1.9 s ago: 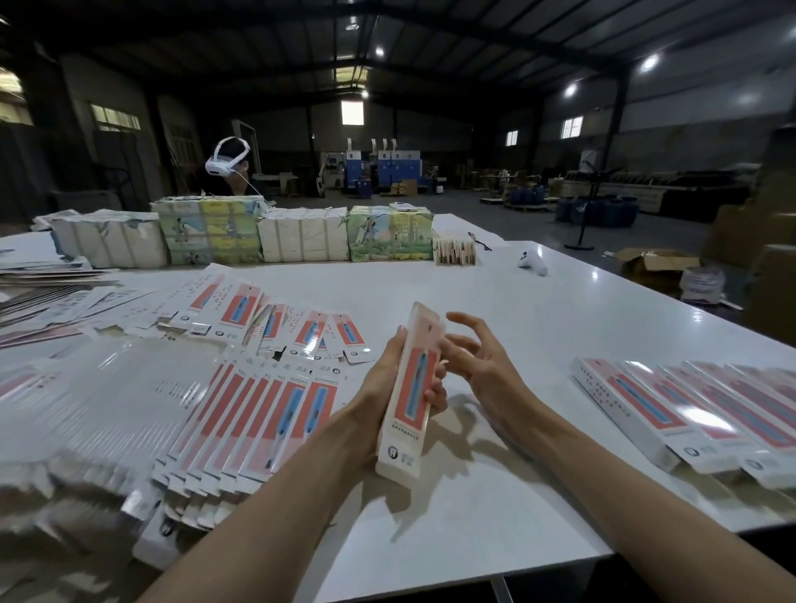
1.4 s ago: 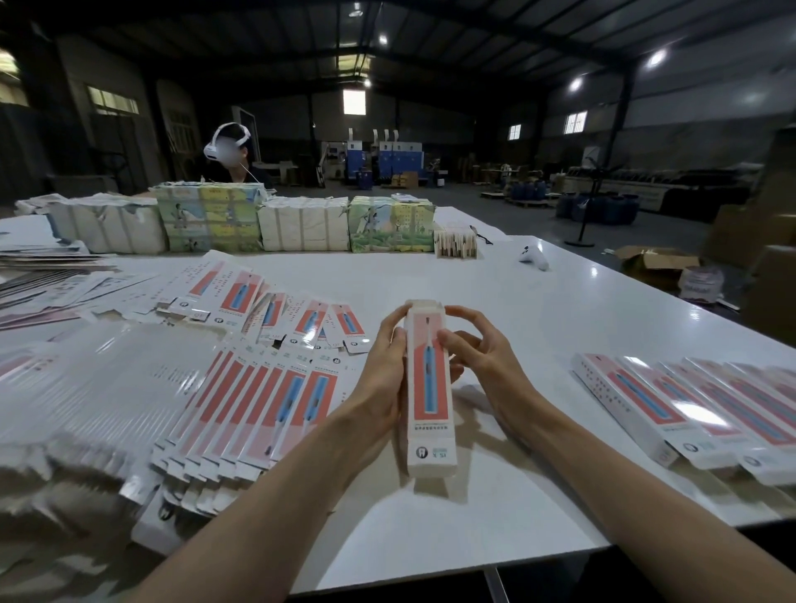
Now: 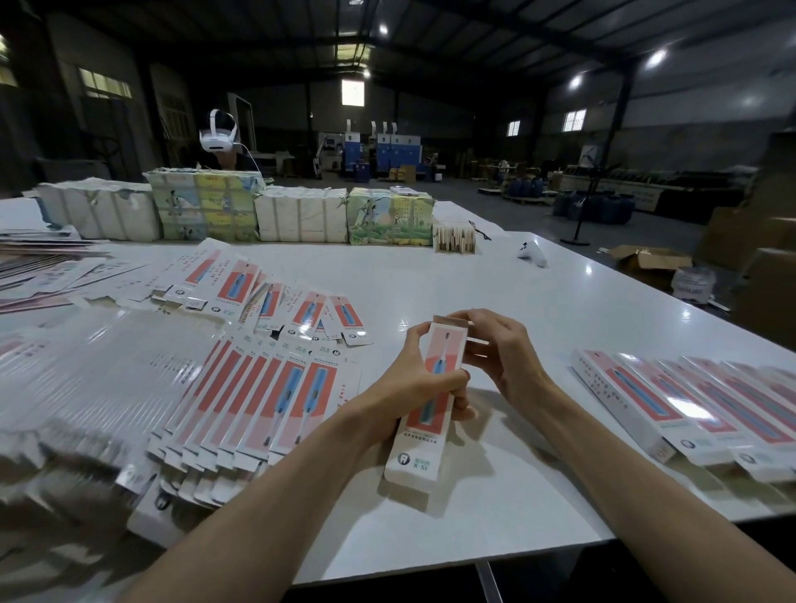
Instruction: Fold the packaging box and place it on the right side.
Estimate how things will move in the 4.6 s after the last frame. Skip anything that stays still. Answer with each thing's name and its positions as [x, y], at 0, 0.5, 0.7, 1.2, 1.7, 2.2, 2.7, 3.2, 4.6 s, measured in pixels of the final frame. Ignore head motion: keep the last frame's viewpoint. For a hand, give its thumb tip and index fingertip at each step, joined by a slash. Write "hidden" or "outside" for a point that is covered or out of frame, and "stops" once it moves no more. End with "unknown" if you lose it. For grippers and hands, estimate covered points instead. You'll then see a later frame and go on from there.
white and pink packaging box: [429, 398] [433, 406] [431, 404] [423, 397] [427, 396] [427, 387] [437, 368] [544, 359] [629, 399]
white and pink packaging box: [315, 392] [315, 392] [315, 392] [315, 392] [315, 392] [315, 392] [315, 392] [315, 392] [345, 382]
left hand: [470, 378]/[441, 327] [474, 388]/[442, 317] [475, 386]/[445, 315] [459, 365]/[426, 314] [458, 368]/[419, 315] [453, 365]/[425, 346] [415, 321]/[427, 330] [456, 338]/[453, 331] [346, 407]/[327, 382]
right hand: [468, 315]/[448, 323] [467, 332]/[454, 331] [468, 330]/[453, 329] [446, 330]/[440, 318] [446, 329]/[440, 322] [445, 326]/[447, 309] [426, 336]/[424, 342] [513, 364]/[535, 336] [428, 325]/[423, 325]

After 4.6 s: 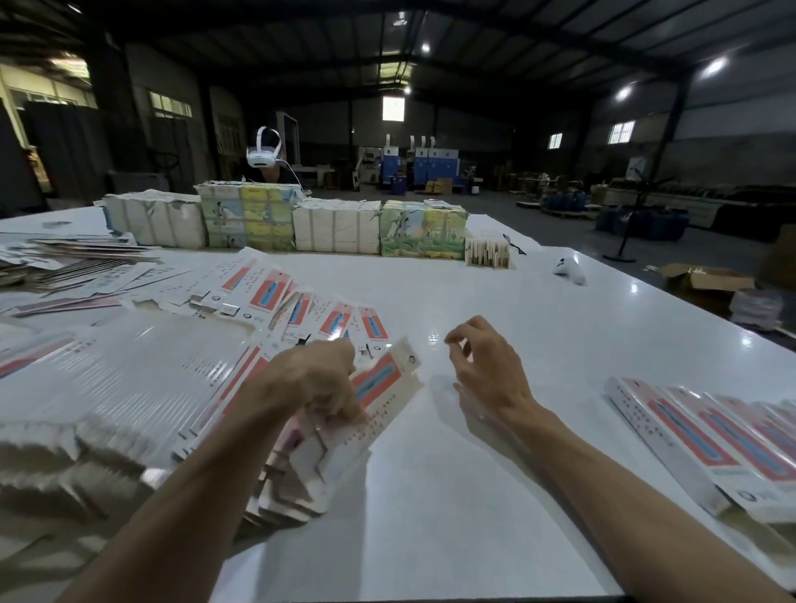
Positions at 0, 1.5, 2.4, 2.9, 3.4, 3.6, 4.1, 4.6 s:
white and pink packaging box: [366, 395] [423, 388] [420, 373] [427, 378] [421, 392] [420, 396] [424, 401] [426, 404]
left hand: [365, 420]/[348, 394] [409, 314]/[433, 348] [415, 319]/[443, 351] [420, 310]/[418, 289] [455, 366]/[424, 317] [458, 371]/[428, 323] [469, 382]/[446, 334] [466, 386]/[438, 315]
right hand: [453, 341]/[448, 340] [441, 333]/[439, 320] [436, 320]/[445, 309] [443, 318]/[442, 308] [440, 327]/[433, 319] [451, 318]/[441, 323] [463, 324]/[451, 322] [461, 329]/[449, 328]

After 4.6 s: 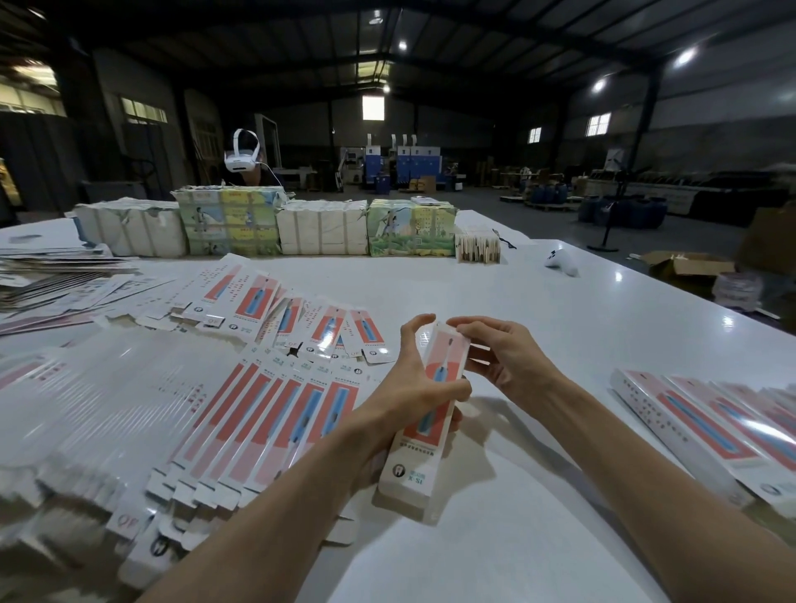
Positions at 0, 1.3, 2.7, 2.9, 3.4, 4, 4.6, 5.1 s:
white and pink packaging box: [428, 410] [438, 390] [677, 424] stops
white and pink packaging box: [332, 413] [332, 413] [332, 413] [338, 414] [353, 417] [433, 354] [418, 386] [428, 416]
left hand: [469, 389]/[436, 316] [420, 332]/[425, 343] [470, 395]/[484, 406] [433, 327]/[422, 338] [384, 464]/[331, 426] [427, 328]/[397, 272] [417, 343]/[417, 347] [424, 331]/[449, 371]
right hand: [461, 330]/[448, 329] [447, 333]/[452, 320] [546, 358]/[558, 346] [480, 347]/[482, 352] [472, 366]/[463, 372] [449, 340]/[455, 351] [435, 346]/[433, 382] [445, 350]/[441, 342]

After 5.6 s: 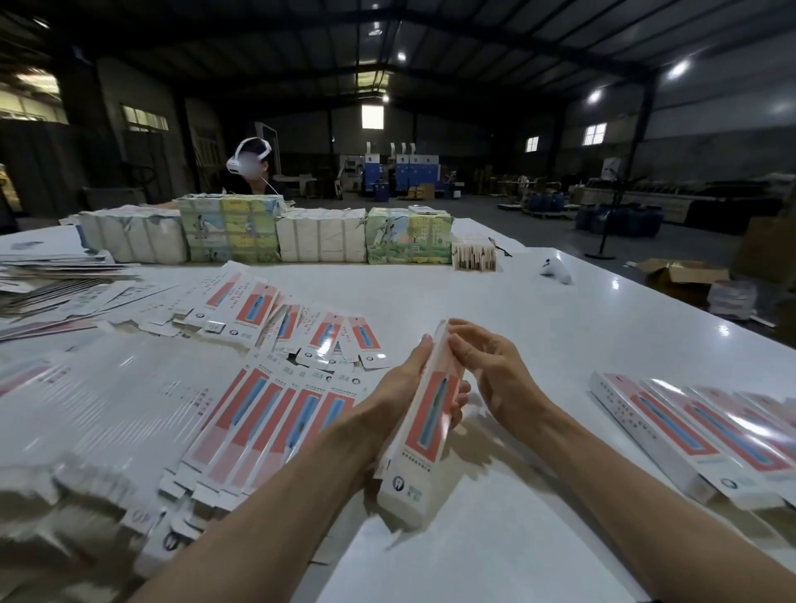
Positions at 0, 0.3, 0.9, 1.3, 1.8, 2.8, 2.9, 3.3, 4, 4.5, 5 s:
white and pink packaging box: [427, 416] [418, 402] [435, 398] [424, 412] [431, 418] [431, 416] [429, 416] [425, 412] [428, 408] [435, 389] [476, 368]
left hand: [432, 335]/[455, 376] [409, 328]/[439, 362] [464, 351]/[424, 312] [460, 395]/[432, 331] [474, 400]/[450, 338] [473, 403]/[442, 325] [475, 401]/[445, 326] [465, 388]/[431, 325] [459, 382]/[411, 329] [415, 344]/[411, 354] [430, 344]/[441, 362]
right hand: [448, 338]/[442, 339] [437, 341]/[446, 329] [455, 332]/[453, 322] [447, 344]/[438, 346] [467, 339]/[456, 333] [464, 338]/[452, 342] [466, 338]/[453, 340] [457, 333]/[443, 330] [447, 341]/[439, 334] [435, 349]/[429, 364] [464, 384]/[479, 366]

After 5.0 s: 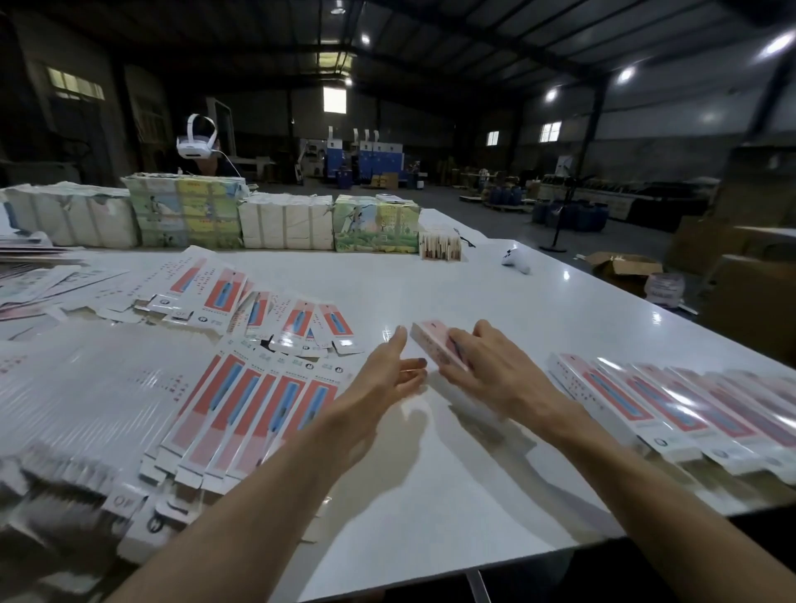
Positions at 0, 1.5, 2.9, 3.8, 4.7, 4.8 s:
white and pink packaging box: [310, 412] [321, 418] [383, 377] [386, 399] [405, 377] [399, 380]
left hand: [406, 329]/[415, 346] [364, 424]/[305, 411] [387, 333]/[394, 337] [400, 311]/[418, 367] [442, 351]/[383, 295] [434, 360]/[388, 300]
right hand: [437, 366]/[451, 349] [415, 356]/[412, 363] [415, 318]/[414, 348] [405, 320]/[393, 328] [415, 309]/[423, 294] [412, 311]/[415, 298]

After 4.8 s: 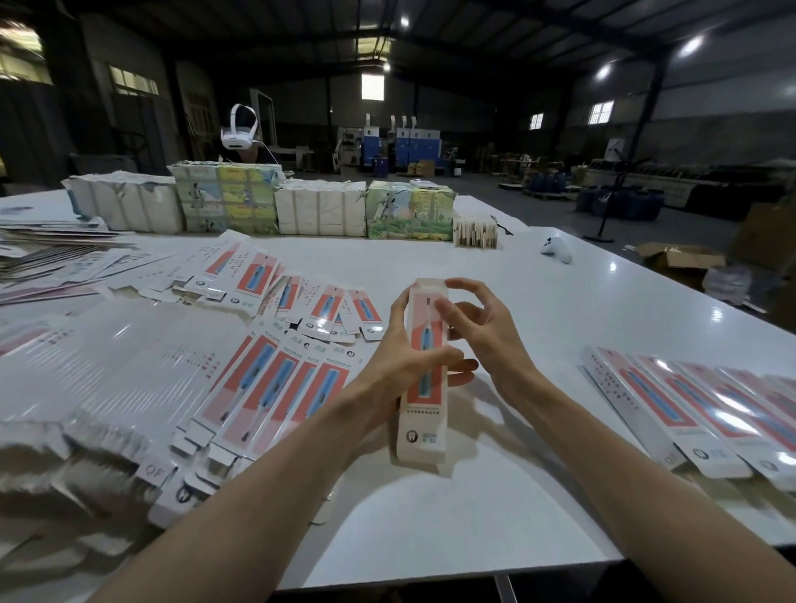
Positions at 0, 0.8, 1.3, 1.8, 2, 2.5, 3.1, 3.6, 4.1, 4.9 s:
white and pink packaging box: [425, 369] [427, 384] [427, 390] [420, 381] [417, 381] [429, 377] [455, 358] [616, 389] [664, 409] [664, 409]
white and pink packaging box: [322, 394] [322, 394] [322, 394] [322, 394] [322, 394] [322, 394] [322, 394] [322, 394] [322, 394] [344, 411]
left hand: [462, 350]/[416, 286] [466, 365]/[436, 306] [470, 372]/[441, 300] [456, 358]/[420, 296] [454, 355]/[415, 297] [450, 339]/[421, 330] [418, 300]/[447, 324] [463, 381]/[471, 383] [452, 368]/[460, 371] [376, 429]/[318, 402]
right hand: [440, 297]/[444, 285] [465, 301]/[450, 297] [458, 301]/[449, 303] [442, 309]/[434, 301] [440, 309]/[434, 306] [439, 310]/[439, 301] [423, 354]/[438, 329] [590, 384]/[605, 364] [489, 328]/[498, 324] [463, 343]/[456, 342]

